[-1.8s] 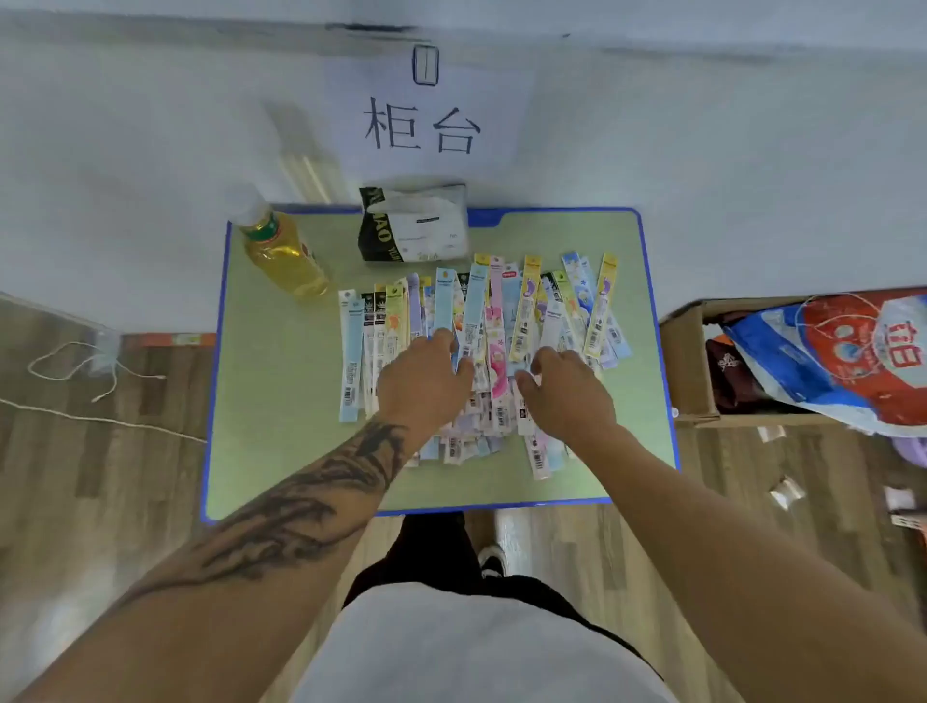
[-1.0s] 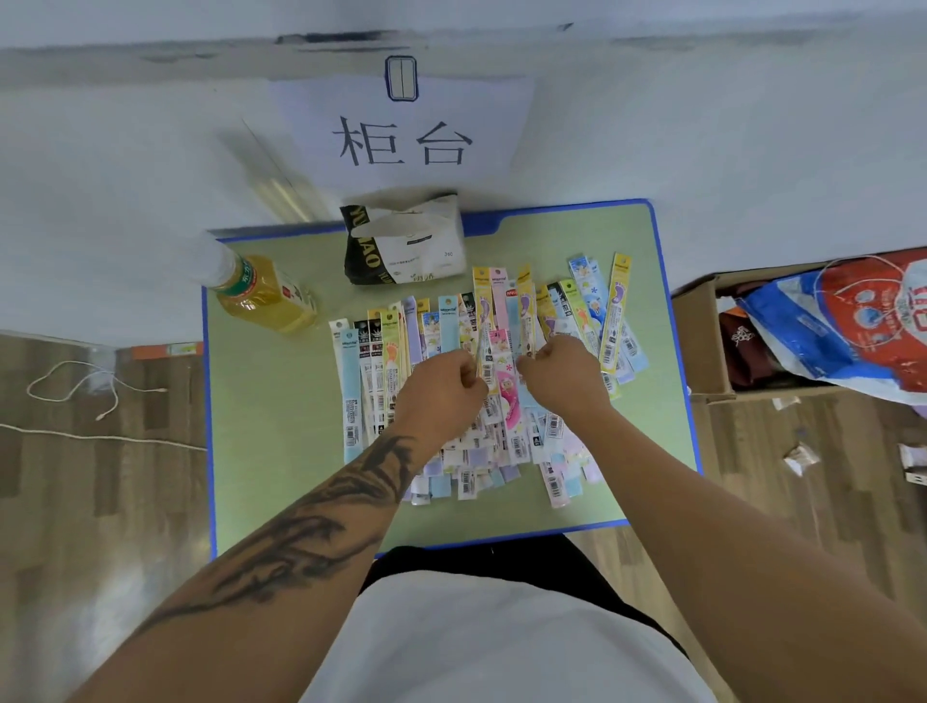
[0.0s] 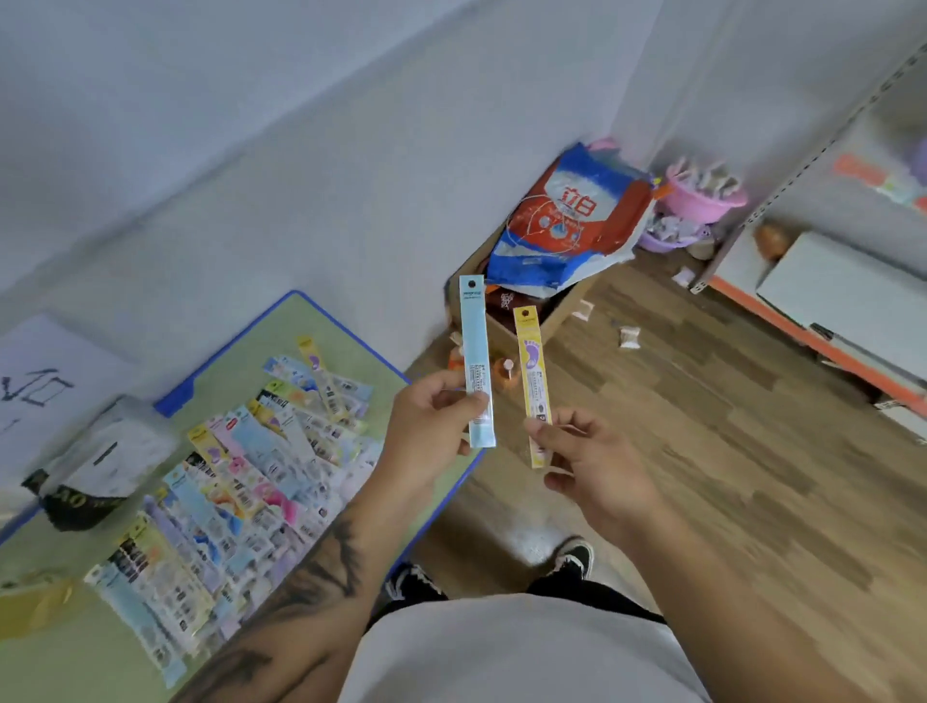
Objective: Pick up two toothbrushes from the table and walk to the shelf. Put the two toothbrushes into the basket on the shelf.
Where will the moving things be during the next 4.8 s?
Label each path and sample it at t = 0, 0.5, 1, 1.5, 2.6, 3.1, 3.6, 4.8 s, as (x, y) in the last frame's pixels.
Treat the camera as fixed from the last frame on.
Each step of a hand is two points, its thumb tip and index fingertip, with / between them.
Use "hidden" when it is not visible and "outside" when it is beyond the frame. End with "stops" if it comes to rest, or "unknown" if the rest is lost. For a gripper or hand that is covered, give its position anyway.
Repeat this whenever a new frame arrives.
turquoise toothbrush pack: (477, 361) (843, 317) outside outside outside outside outside outside
yellow footprint toothbrush pack: (535, 386) (922, 336) outside outside outside outside outside outside
left hand: (482, 397)/(483, 382) (831, 351)/(834, 337) outside outside outside outside outside outside
right hand: (522, 424)/(537, 427) (885, 362)/(901, 389) outside outside outside outside outside outside

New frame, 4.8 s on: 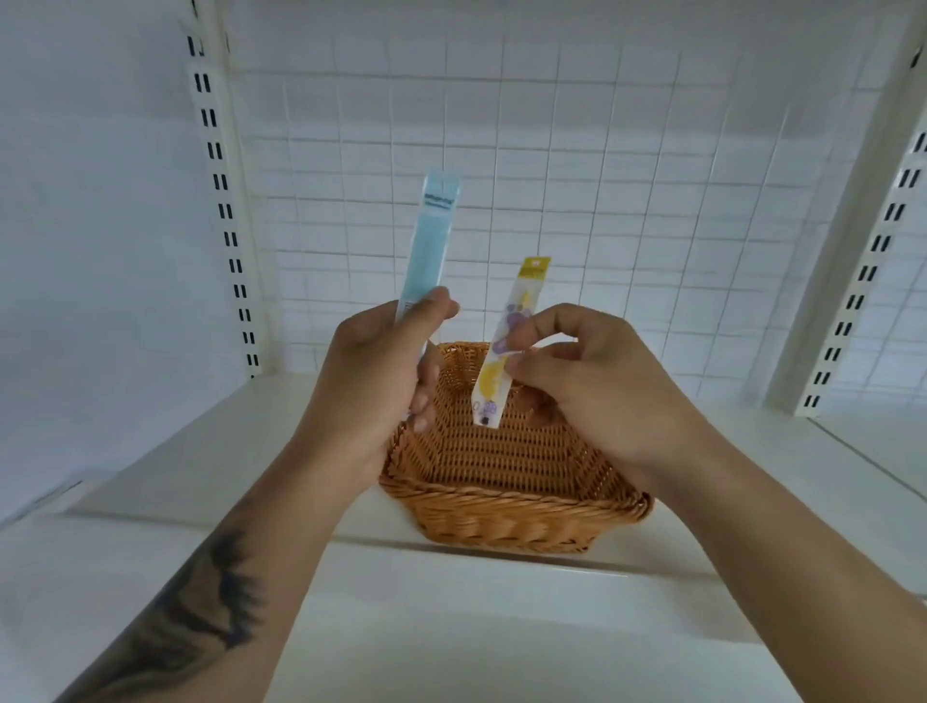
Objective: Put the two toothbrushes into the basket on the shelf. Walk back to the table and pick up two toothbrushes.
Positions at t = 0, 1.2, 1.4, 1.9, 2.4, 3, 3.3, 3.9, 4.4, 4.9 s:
turquoise toothbrush pack: (423, 283) (447, 294) (467, 321) (473, 446) (468, 453) hidden hidden hidden hidden hidden
yellow footprint toothbrush pack: (508, 342) (446, 448) (446, 448) (446, 448) (446, 448) hidden hidden hidden hidden hidden
left hand: (440, 295)/(456, 316) (434, 327)/(456, 339) (455, 335)/(478, 342) (450, 518)/(427, 411) (443, 520)/(425, 422) outside unknown
right hand: (515, 362)/(510, 352) (456, 330)/(469, 326) (479, 337)/(477, 314) (486, 445)/(480, 454) (472, 435)/(465, 445) outside unknown

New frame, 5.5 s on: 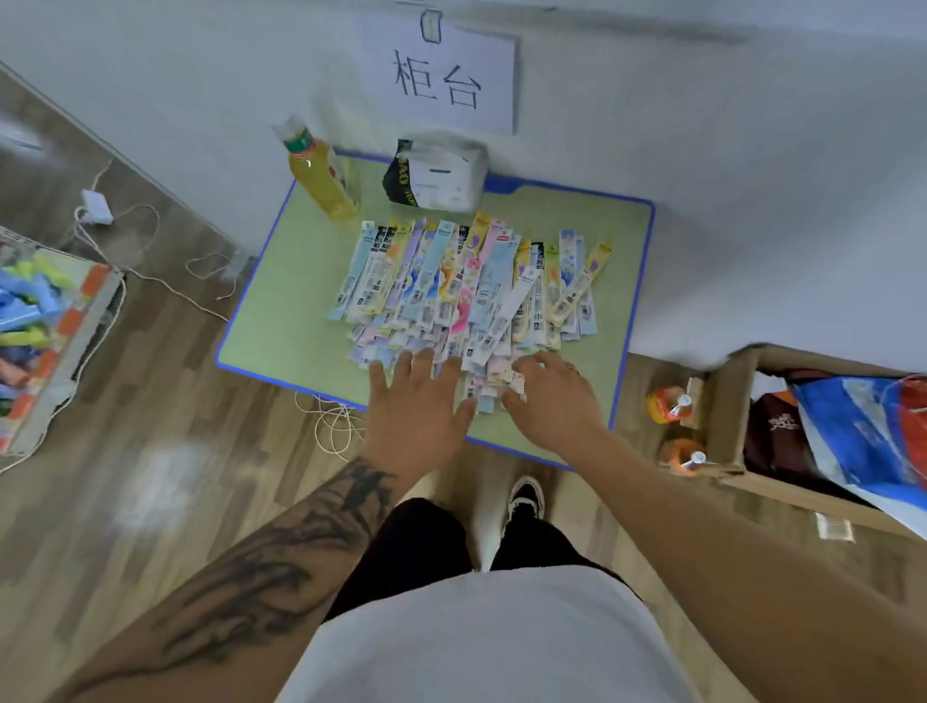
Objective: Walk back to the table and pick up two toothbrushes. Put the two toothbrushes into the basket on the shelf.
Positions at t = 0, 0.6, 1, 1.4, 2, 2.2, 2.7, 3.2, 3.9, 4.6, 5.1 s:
white toothbrush pack: (503, 316) (500, 292) (449, 254) (399, 279) (415, 286) (437, 273) (638, 418) outside outside hidden hidden
blue toothbrush pack with red logo: (494, 284) (494, 284) (494, 284) (494, 284) (503, 273) (503, 293) (689, 474) outside outside hidden hidden
left hand: (472, 395)/(454, 353) (438, 305)/(441, 281) (457, 271)/(460, 286) (413, 283)/(404, 295) (429, 293)/(418, 309) (449, 287)/(447, 295) (631, 425)/(638, 434) outside outside unknown
right hand: (504, 388)/(517, 371) (502, 322)/(506, 329) (458, 281)/(457, 299) (476, 277)/(484, 285) (479, 296)/(485, 300) (479, 303)/(490, 307) (628, 503)/(633, 508) outside outside unknown

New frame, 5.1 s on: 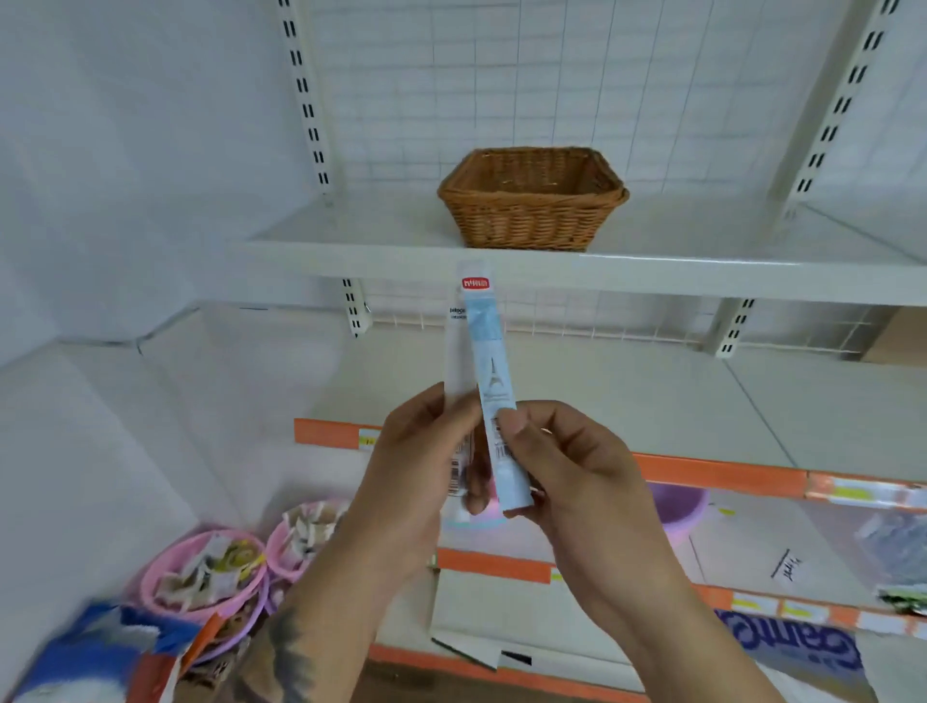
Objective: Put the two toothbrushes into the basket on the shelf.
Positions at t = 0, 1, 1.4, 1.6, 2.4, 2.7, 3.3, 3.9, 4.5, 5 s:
white toothbrush pack: (458, 406) (428, 124) (424, 145) (423, 148) (475, 76) (499, 75) (532, 194) (517, 198) hidden hidden
blue toothbrush pack with red logo: (494, 386) (518, 136) (515, 198) (514, 201) hidden hidden (513, 204) (513, 204) hidden hidden
left hand: (495, 398)/(504, 425) (455, 108)/(462, 128) (446, 137)/(456, 149) (444, 140)/(454, 151) (487, 68)/(527, 73) (483, 67)/(516, 75) (486, 198)/(484, 173) (478, 214)/(476, 178) (337, 639)/(319, 576) outside
right hand: (508, 414)/(492, 434) (522, 149)/(522, 142) (520, 214)/(521, 220) (515, 210)/(516, 222) (465, 141)/(485, 117) (498, 109)/(496, 104) (532, 197)/(530, 195) (520, 170)/(532, 184) (400, 587)/(407, 526) outside

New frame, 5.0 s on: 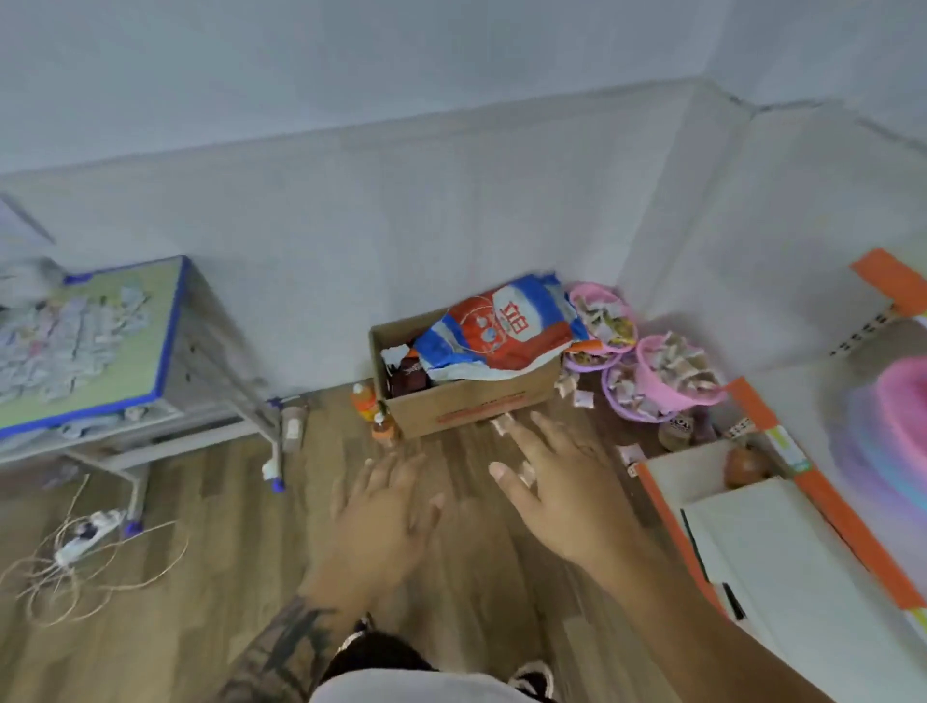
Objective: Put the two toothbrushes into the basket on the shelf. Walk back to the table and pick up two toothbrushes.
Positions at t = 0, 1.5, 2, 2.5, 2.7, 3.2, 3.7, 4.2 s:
yellow footprint toothbrush pack: hidden (42, 280) (110, 286) (86, 285) outside outside outside outside
pale blue toothbrush pack: hidden (95, 329) (95, 329) (95, 329) (95, 329) (95, 329) (99, 334) (29, 326)
left hand: (439, 495)/(424, 452) outside (23, 318)/(24, 301) (20, 317)/(36, 319) outside/(6, 305) outside outside outside
right hand: (497, 461)/(508, 417) (14, 348)/(38, 333) (112, 306)/(136, 310) (102, 308)/(107, 311) (11, 313)/(19, 319) outside (62, 334)/(72, 337) outside

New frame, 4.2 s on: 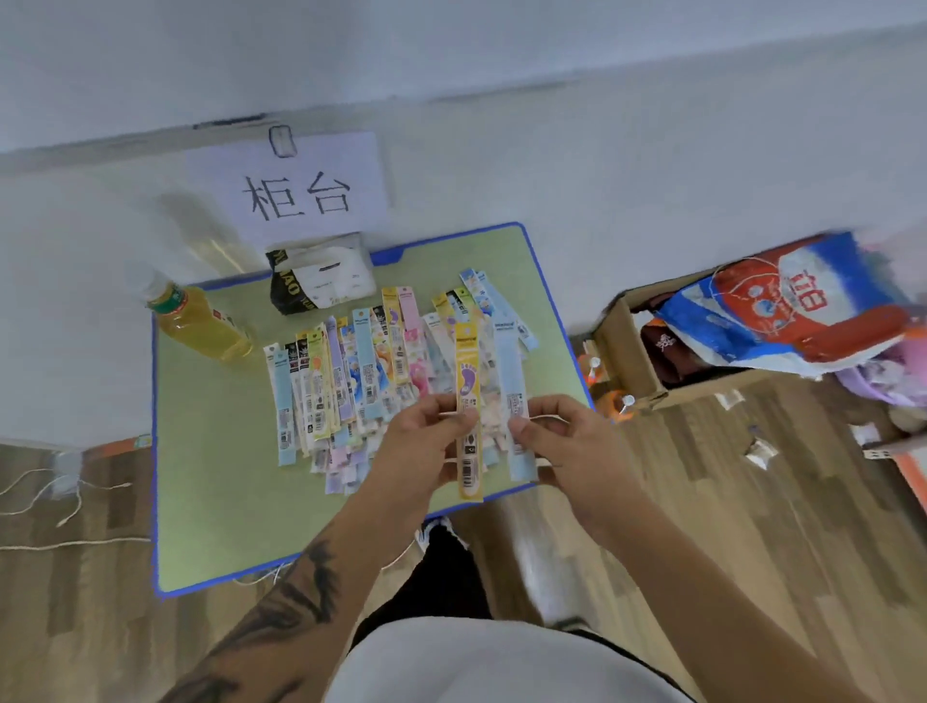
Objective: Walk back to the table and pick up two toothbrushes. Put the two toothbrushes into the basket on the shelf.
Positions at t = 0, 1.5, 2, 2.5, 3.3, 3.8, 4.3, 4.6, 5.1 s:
yellow footprint toothbrush pack: (468, 412) outside outside hidden hidden hidden hidden hidden hidden
pale blue toothbrush pack: (514, 401) outside outside hidden hidden hidden hidden hidden hidden
left hand: (473, 415)/(478, 411) outside outside unknown
right hand: (509, 421)/(518, 419) outside outside unknown

